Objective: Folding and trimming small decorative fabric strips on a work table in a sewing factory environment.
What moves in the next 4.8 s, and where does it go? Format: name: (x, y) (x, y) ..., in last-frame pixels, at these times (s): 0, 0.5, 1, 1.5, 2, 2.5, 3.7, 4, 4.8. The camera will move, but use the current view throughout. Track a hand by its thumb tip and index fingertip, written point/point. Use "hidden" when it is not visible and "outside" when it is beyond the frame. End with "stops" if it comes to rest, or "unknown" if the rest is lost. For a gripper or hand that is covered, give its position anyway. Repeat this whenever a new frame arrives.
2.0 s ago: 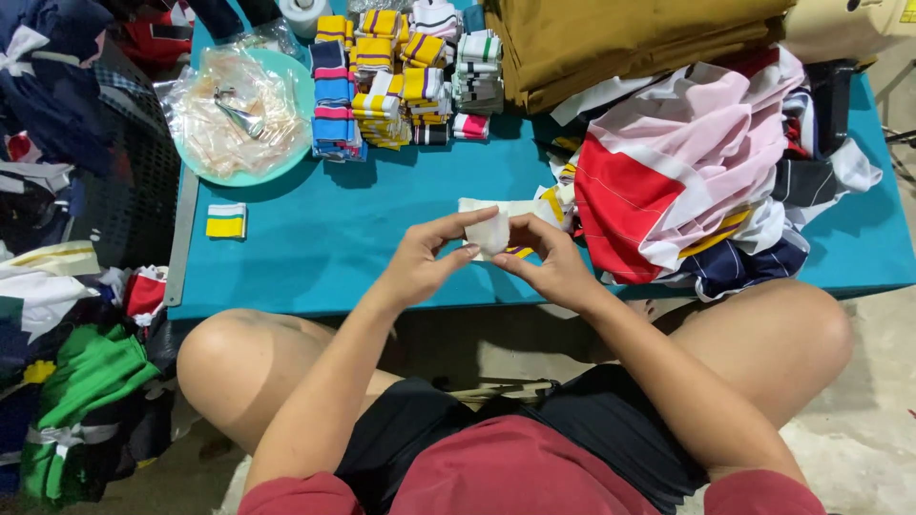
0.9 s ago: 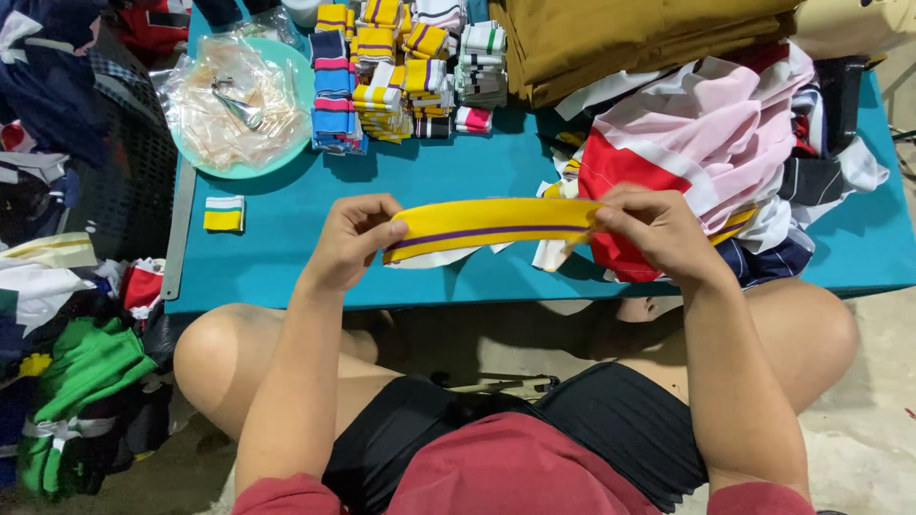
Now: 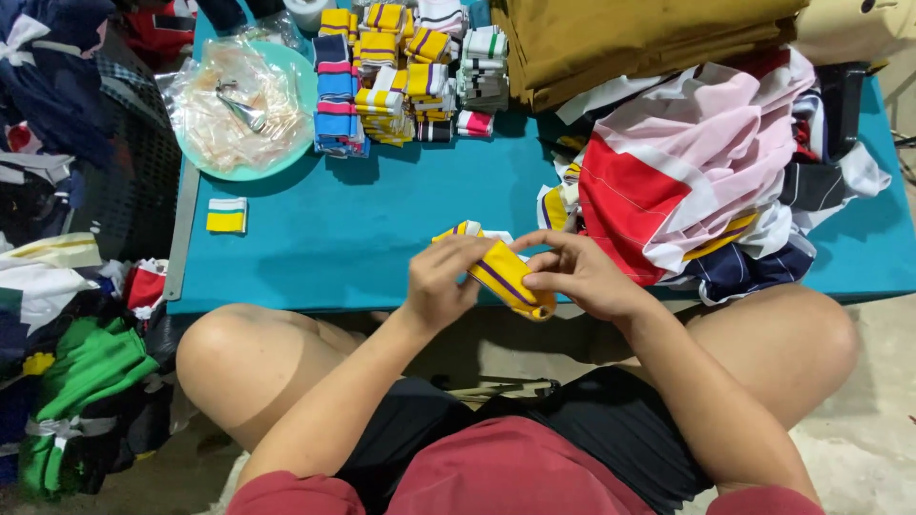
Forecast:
left hand: (492, 263)/(498, 247) (501, 272)/(506, 230) (513, 275)/(521, 266) (453, 231)/(461, 221) (358, 198)/(380, 179) (309, 159)/(319, 152) (416, 244)/(425, 210) (496, 256)/(506, 235) (372, 173)/(377, 169)
right hand: (524, 284)/(510, 251) (524, 269)/(510, 264) (496, 290)/(492, 237) (483, 303)/(482, 294) (484, 314)/(481, 298) (542, 282)/(531, 276) (521, 247)/(519, 251) (509, 250)/(508, 256) (546, 244)/(543, 240)

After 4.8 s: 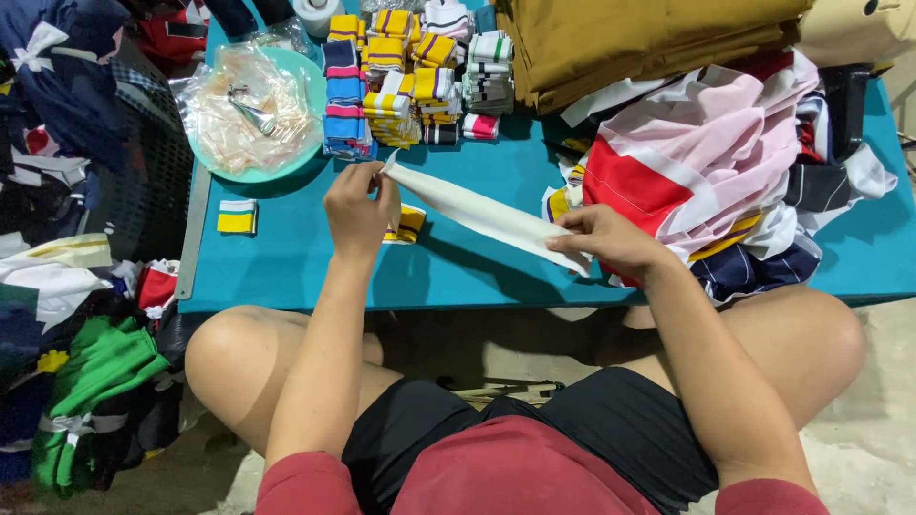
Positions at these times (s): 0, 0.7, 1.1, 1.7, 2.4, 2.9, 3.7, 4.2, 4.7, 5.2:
left hand: (379, 172)/(384, 168) (381, 176)/(383, 173) (411, 207)/(408, 197) (416, 194)/(408, 189) (576, 211)/(587, 197) (605, 226)/(602, 195) (573, 218)/(587, 189) (503, 240)/(497, 243) (410, 248)/(390, 266) (318, 175)/(330, 188)
right hand: (550, 242)/(547, 238) (592, 208)/(590, 198) (598, 192)/(593, 188) (609, 190)/(610, 195) (593, 203)/(585, 212) (607, 192)/(593, 208) (617, 195)/(607, 217) (650, 185)/(638, 206) (679, 179)/(663, 190) (676, 189)/(662, 199)

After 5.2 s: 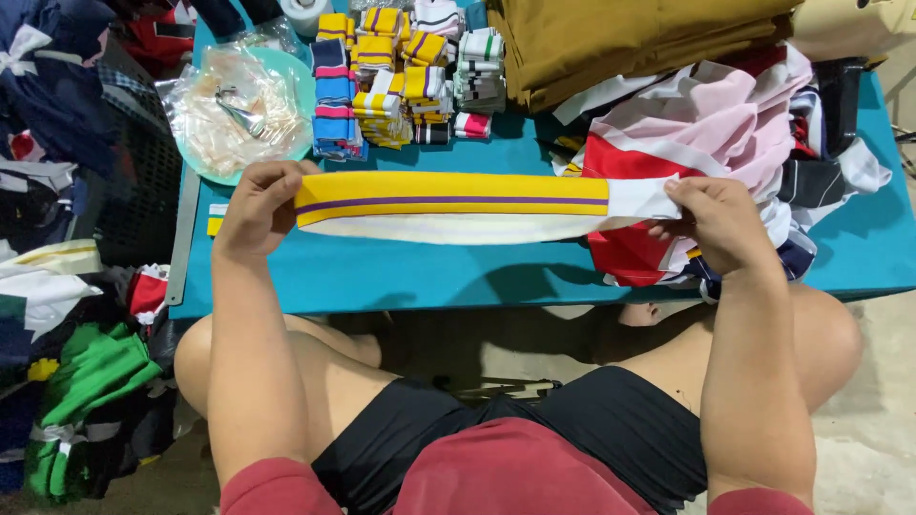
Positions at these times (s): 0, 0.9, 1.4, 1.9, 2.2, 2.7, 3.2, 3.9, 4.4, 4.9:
left hand: (302, 176)/(316, 189) (334, 180)/(319, 183) (323, 188)/(316, 172) (318, 186)/(298, 174) (326, 192)/(309, 181) (318, 203)/(304, 181) (315, 194)/(306, 186) (287, 164)/(279, 168) (315, 192)/(311, 191) (463, 238)/(466, 227)
right hand: (667, 186)/(653, 197) (660, 194)/(649, 202) (657, 185)/(648, 191) (633, 190)/(630, 185) (636, 200)/(622, 200) (614, 207)/(604, 199) (621, 204)/(623, 198) (609, 198)/(604, 203) (573, 215)/(569, 214) (548, 218)/(544, 222)

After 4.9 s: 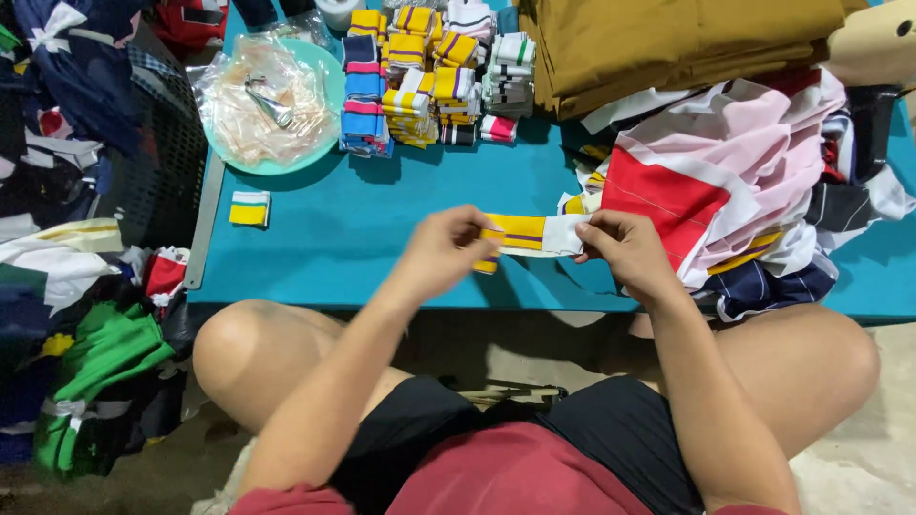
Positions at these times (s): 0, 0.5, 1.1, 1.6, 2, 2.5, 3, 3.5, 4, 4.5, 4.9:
left hand: (493, 243)/(495, 232) (490, 237)/(491, 231) (530, 263)/(531, 253) (535, 267)/(537, 250) (532, 270)/(544, 248) (530, 293)/(546, 241) (507, 278)/(503, 282) (451, 215)/(446, 198) (453, 231)/(463, 214) (471, 233)/(476, 233) (462, 220)/(463, 232)
right hand: (576, 227)/(570, 231) (576, 250)/(570, 254) (561, 262)/(553, 261) (548, 263)/(539, 262) (550, 261)/(540, 265) (546, 287)/(541, 290) (622, 256)/(615, 264) (603, 227)/(598, 231) (583, 227)/(579, 230) (599, 224)/(591, 223) (593, 226)/(585, 226)

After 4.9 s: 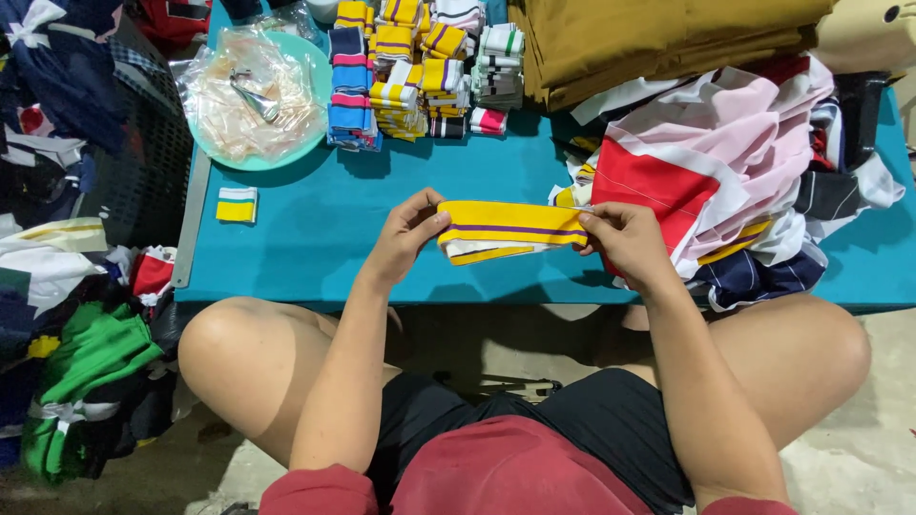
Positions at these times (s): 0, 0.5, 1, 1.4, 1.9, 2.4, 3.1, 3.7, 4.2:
left hand: (450, 211)/(451, 224) (458, 253)/(462, 219) (457, 230)/(446, 233) (461, 254)/(442, 228) (453, 236)/(449, 198) (446, 239)/(436, 245) (431, 231)/(431, 215) (434, 228)/(441, 221) (449, 223)/(443, 203)
right hand: (583, 217)/(574, 217) (587, 214)/(579, 219) (582, 218)/(575, 222) (574, 223)/(568, 228) (585, 215)/(579, 220) (584, 221)/(577, 223) (560, 232)/(557, 228) (555, 238)/(550, 235) (549, 228)/(548, 220)

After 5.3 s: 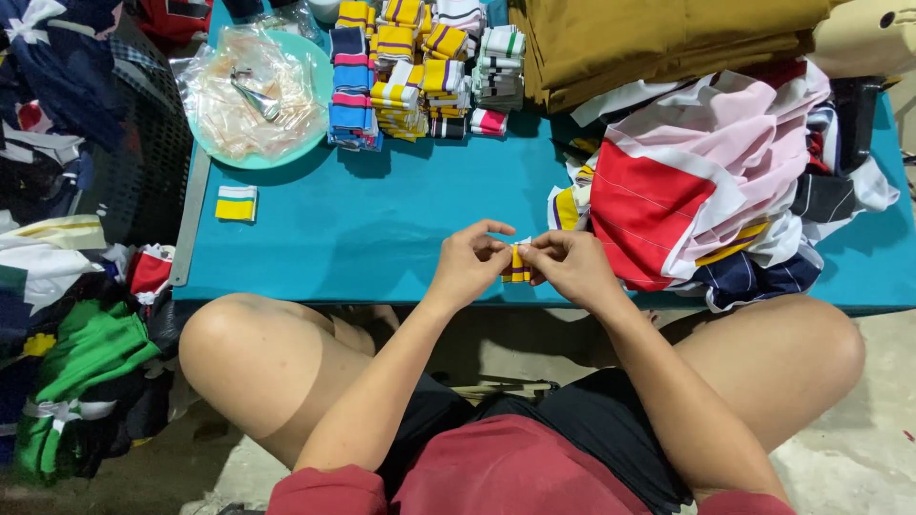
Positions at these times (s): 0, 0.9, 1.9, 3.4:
left hand: (506, 251)/(516, 234) (512, 236)/(559, 260) (484, 236)/(482, 231) (502, 233)/(499, 230)
right hand: (522, 253)/(523, 251) (539, 239)/(531, 235) (548, 244)/(540, 235) (514, 246)/(517, 237)

